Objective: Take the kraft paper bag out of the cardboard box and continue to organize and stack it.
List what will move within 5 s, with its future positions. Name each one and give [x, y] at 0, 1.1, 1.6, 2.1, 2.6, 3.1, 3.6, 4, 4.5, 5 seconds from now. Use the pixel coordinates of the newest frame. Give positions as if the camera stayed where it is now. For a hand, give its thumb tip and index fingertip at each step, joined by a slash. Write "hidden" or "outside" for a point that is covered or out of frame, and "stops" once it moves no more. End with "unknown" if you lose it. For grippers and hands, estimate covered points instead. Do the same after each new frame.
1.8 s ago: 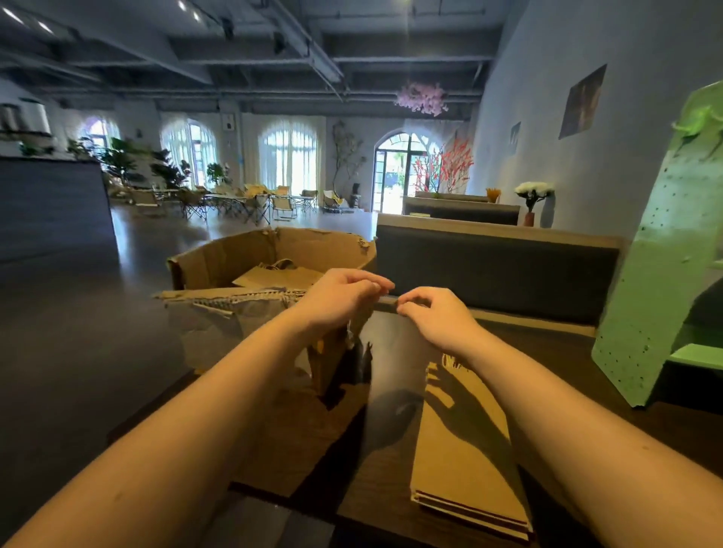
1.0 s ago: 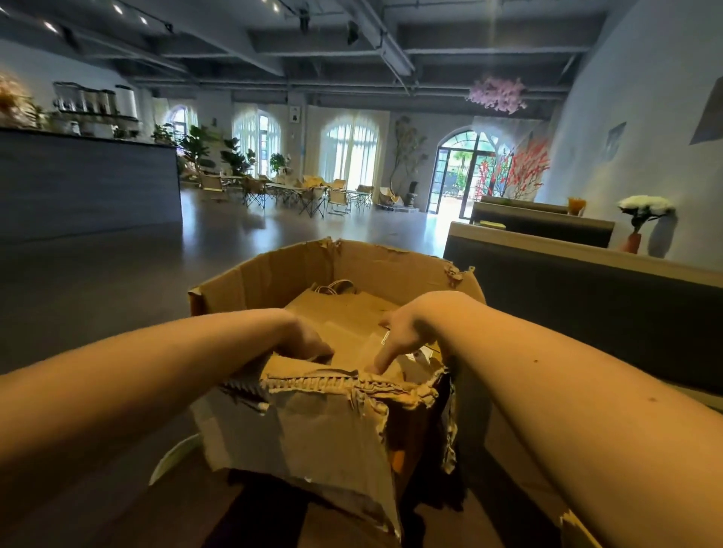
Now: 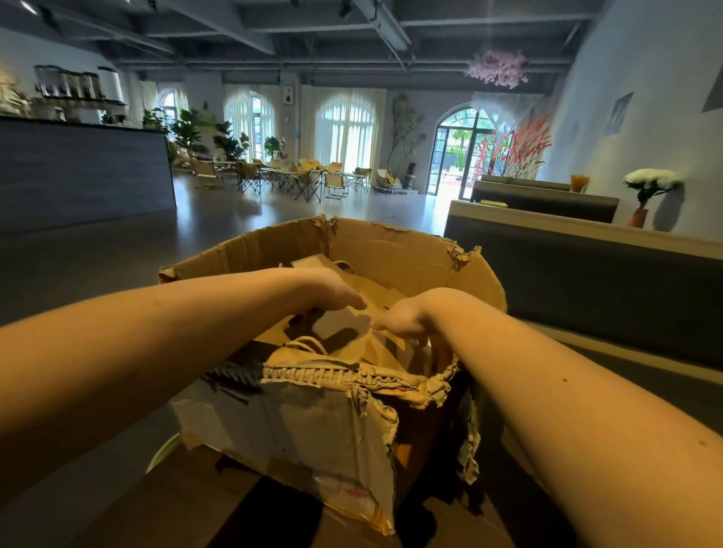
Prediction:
kraft paper bag with label: hidden [424, 331] [380, 306] [380, 279] [383, 238] [483, 34] outside hidden outside outside
left hand: [369, 306]/[336, 302] [414, 344]/[404, 346] [353, 318]/[340, 307] [371, 298]/[360, 295] [372, 264]/[366, 242] [463, 78]/[456, 44] outside outside outside outside
right hand: [388, 325]/[394, 330] [436, 306]/[429, 298] [428, 312]/[427, 308] [429, 303]/[424, 301] [384, 248]/[390, 238] [464, 79]/[473, 82] outside unknown

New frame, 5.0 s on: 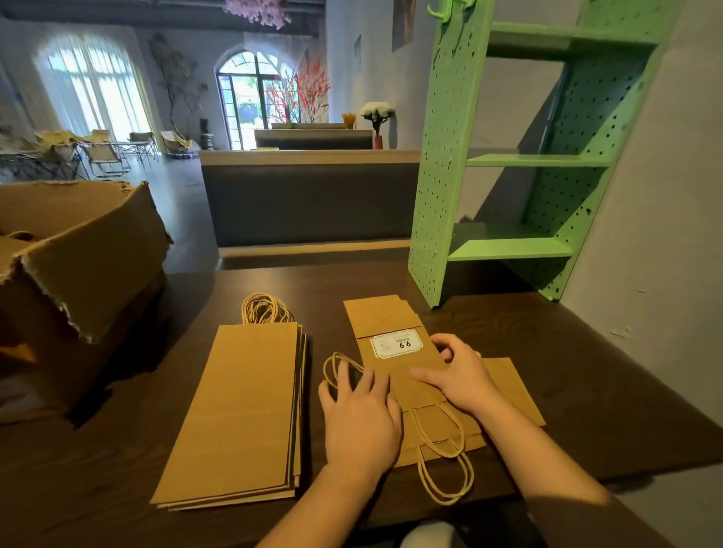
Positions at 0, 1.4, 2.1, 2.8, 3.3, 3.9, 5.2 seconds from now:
kraft paper bag with label: [400, 359] [335, 265] [253, 383] [249, 400] stops
plain kraft paper bag: hidden [411, 383] [411, 383] [411, 383] [419, 372] [357, 319] [255, 288]
left hand: [392, 389]/[392, 371] [330, 247]/[334, 248] [216, 346]/[198, 383] [214, 380]/[201, 386] [246, 325]/[240, 344] [271, 335]/[271, 346] [211, 282]/[253, 322]
right hand: [411, 370]/[431, 337] [381, 273]/[376, 229] [285, 348]/[302, 374] [282, 372]/[301, 395] [358, 359]/[388, 342] [352, 336]/[353, 332] [304, 287]/[286, 280]

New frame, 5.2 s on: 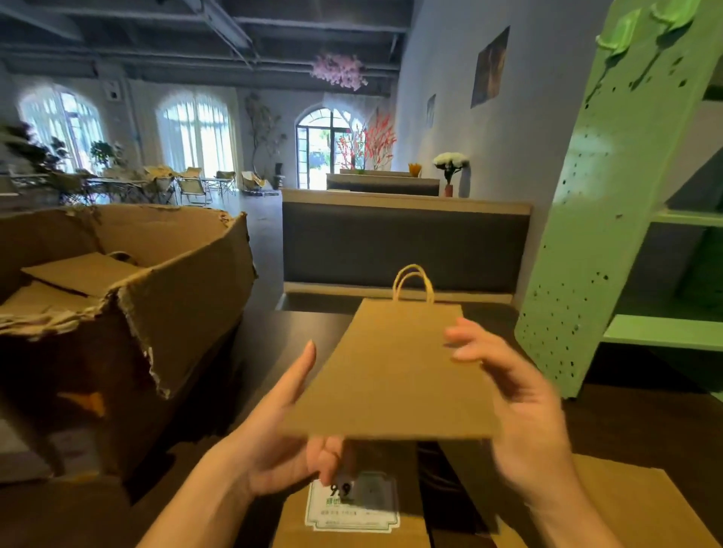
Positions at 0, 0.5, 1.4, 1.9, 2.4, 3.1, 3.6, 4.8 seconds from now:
plain kraft paper bag: [401, 371] [361, 503] [353, 519] [353, 519] [353, 519] hidden hidden hidden
kraft paper bag with label: hidden [506, 442] [468, 429] [517, 359] [476, 410] [365, 504] [352, 532] [349, 525]
kraft paper bag with label: [448, 393] [448, 393] [448, 393] [448, 393] [448, 393] [448, 393] [448, 393] [444, 379]
left hand: [325, 344]/[370, 407] [356, 415]/[348, 365] [354, 408]/[333, 375] [373, 435]/[372, 424] [360, 414]/[373, 422] [334, 403]/[337, 359] [326, 406]/[324, 385] [355, 412]/[358, 418]
right hand: [450, 370]/[447, 365] [404, 399]/[419, 357] [437, 437]/[451, 408] [539, 347]/[526, 374] [498, 373]/[482, 379] [403, 416]/[408, 371] [381, 442]/[386, 394] [511, 362]/[511, 373]

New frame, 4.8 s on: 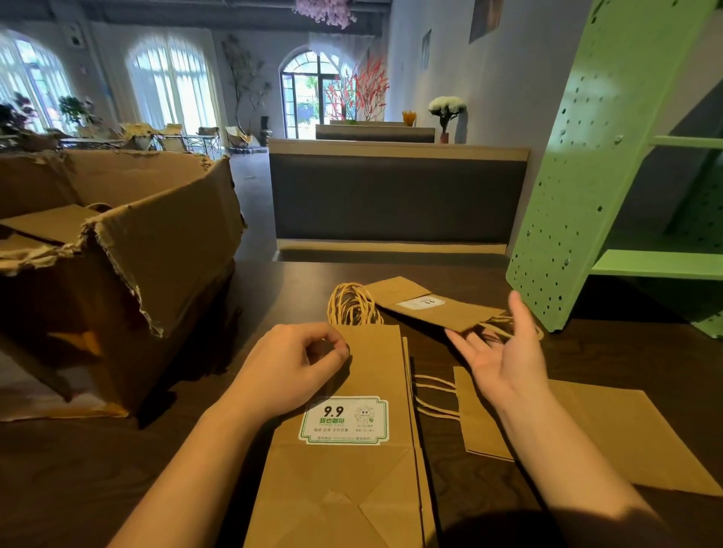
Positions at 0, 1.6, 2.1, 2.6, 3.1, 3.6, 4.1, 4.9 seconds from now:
kraft paper bag with label: [432, 305] [355, 305] [395, 358] [357, 347] [321, 428] [329, 446] [331, 450] [339, 454]
kraft paper bag with label: [587, 427] [587, 427] [587, 427] [587, 427] [587, 427] [587, 427] [587, 427] [590, 462]
left hand: [346, 345]/[349, 350] [281, 275]/[321, 324] [346, 329]/[352, 307] [331, 307]/[347, 307] [319, 325]/[314, 288] [312, 329]/[311, 322] [324, 326]/[314, 304] [372, 368]/[378, 363]
right hand: [499, 294]/[499, 306] [476, 299]/[474, 306] unknown

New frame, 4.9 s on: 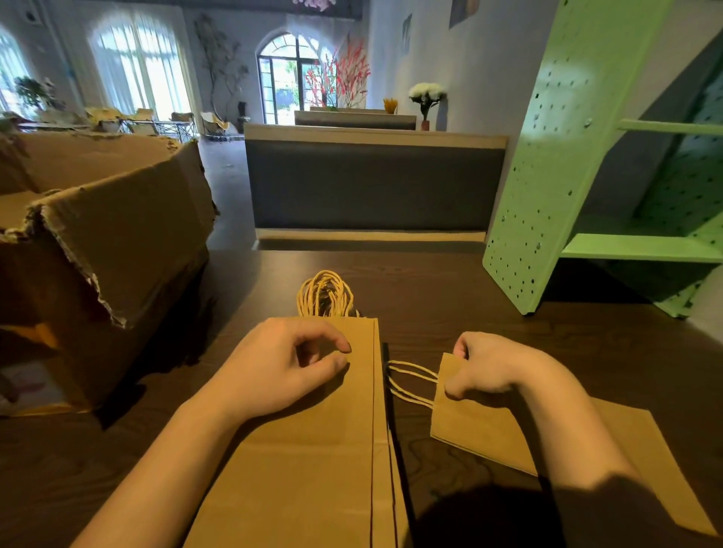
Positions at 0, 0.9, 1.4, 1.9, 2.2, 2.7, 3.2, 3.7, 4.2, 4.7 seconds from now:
kraft paper bag with label: [554, 435] hidden hidden [362, 332] [318, 390] [315, 427] [316, 425] [316, 430] [302, 368] [302, 368]
left hand: [346, 353]/[352, 348] [343, 349]/[348, 348] [380, 314]/[380, 359] [314, 300]/[309, 328] [301, 305]/[317, 310] [293, 315]/[300, 302] [290, 308]/[303, 314] [294, 304]/[290, 312] [279, 292]/[281, 295] [26, 112]/[37, 133]

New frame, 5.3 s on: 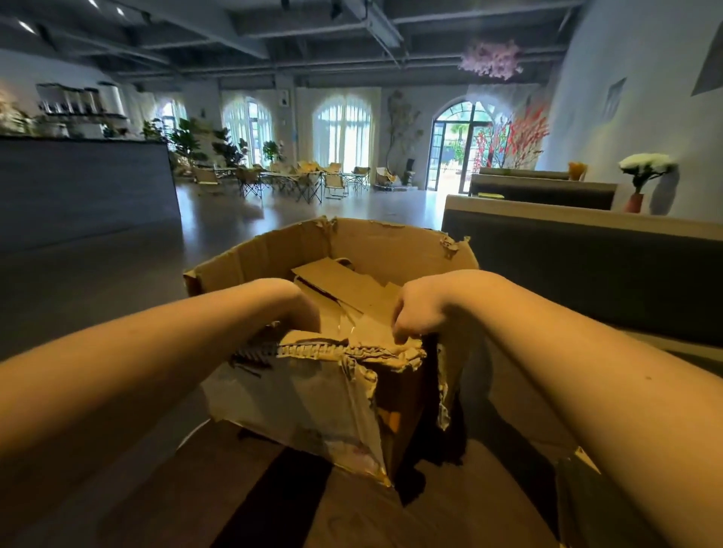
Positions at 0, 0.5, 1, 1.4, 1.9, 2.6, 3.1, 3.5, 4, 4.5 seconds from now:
bunch of kraft paper bags: [356, 299] [365, 309] [386, 304] [398, 275] [462, 142] outside outside outside outside outside
left hand: [315, 338]/[301, 342] [379, 318]/[354, 320] [403, 309]/[392, 317] [400, 283]/[394, 285] [457, 143]/[457, 129] outside outside outside outside outside
right hand: [393, 335]/[398, 327] [406, 331]/[406, 332] [421, 325]/[420, 328] [415, 288]/[409, 296] [486, 192]/[482, 198] outside outside outside outside outside

